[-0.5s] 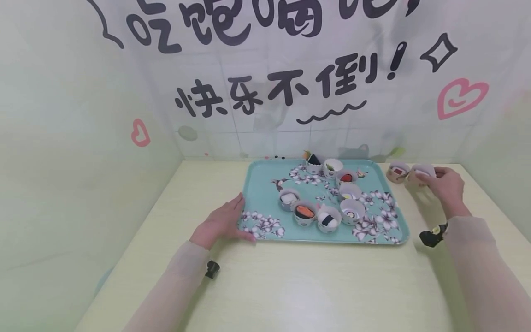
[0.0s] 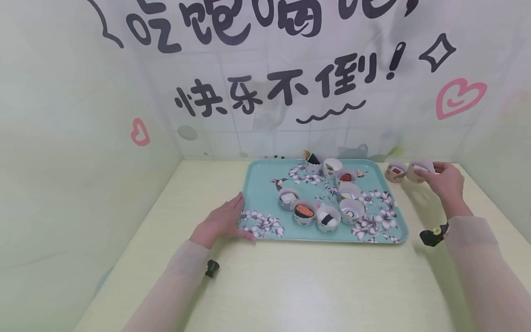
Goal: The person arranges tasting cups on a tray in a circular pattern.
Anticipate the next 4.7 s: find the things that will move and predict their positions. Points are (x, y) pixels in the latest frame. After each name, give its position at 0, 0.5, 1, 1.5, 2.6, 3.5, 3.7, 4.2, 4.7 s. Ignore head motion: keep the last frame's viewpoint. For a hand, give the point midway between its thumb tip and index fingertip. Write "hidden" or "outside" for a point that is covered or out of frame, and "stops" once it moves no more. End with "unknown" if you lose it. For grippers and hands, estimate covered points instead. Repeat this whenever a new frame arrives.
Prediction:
small paper cup with white sushi: (420, 172) (414, 165) (400, 162) (384, 159) (337, 160) (309, 167) (303, 170) (296, 175) (294, 182)
right hand: (417, 166) (411, 159) (397, 154) (379, 152) (332, 154) (301, 162) (296, 165) (286, 169) (287, 174)

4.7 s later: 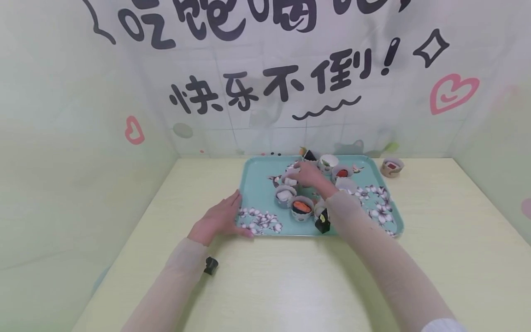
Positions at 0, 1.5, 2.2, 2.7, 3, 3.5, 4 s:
small paper cup with dark red sushi: (392, 168) (392, 168) (392, 168) (393, 168) (391, 167) (389, 158) (336, 153)
right hand: (284, 171) (336, 155) (389, 148) (391, 162) (388, 164) (384, 153) (331, 149)

